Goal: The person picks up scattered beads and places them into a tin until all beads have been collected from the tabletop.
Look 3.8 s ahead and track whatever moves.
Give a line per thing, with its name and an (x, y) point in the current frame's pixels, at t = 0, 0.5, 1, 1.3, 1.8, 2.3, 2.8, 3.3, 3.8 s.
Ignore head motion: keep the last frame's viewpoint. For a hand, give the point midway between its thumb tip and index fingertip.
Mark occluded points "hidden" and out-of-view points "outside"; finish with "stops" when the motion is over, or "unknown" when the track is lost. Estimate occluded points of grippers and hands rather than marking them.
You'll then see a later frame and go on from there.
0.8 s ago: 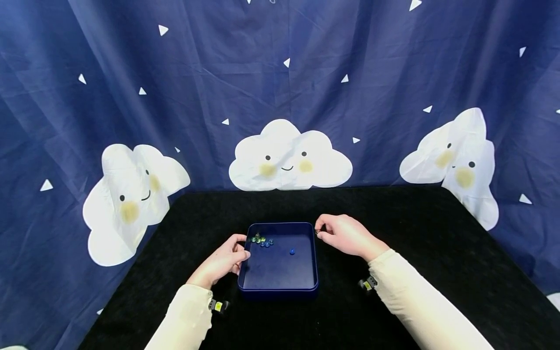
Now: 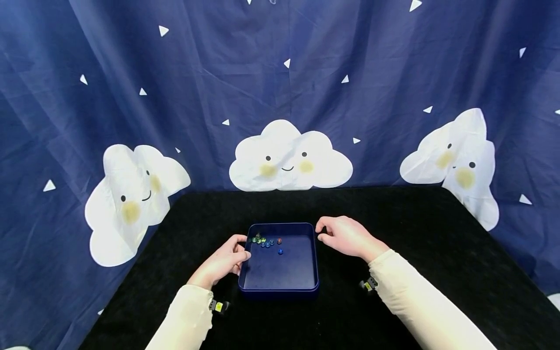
red glass bead: hidden hidden hidden (370, 249) (371, 250) (362, 250) (340, 243) (318, 238) (301, 251)
right hand: (317, 236) (333, 241) (358, 246) (371, 250) (374, 253) (363, 252) (340, 246) (317, 241) (310, 239)

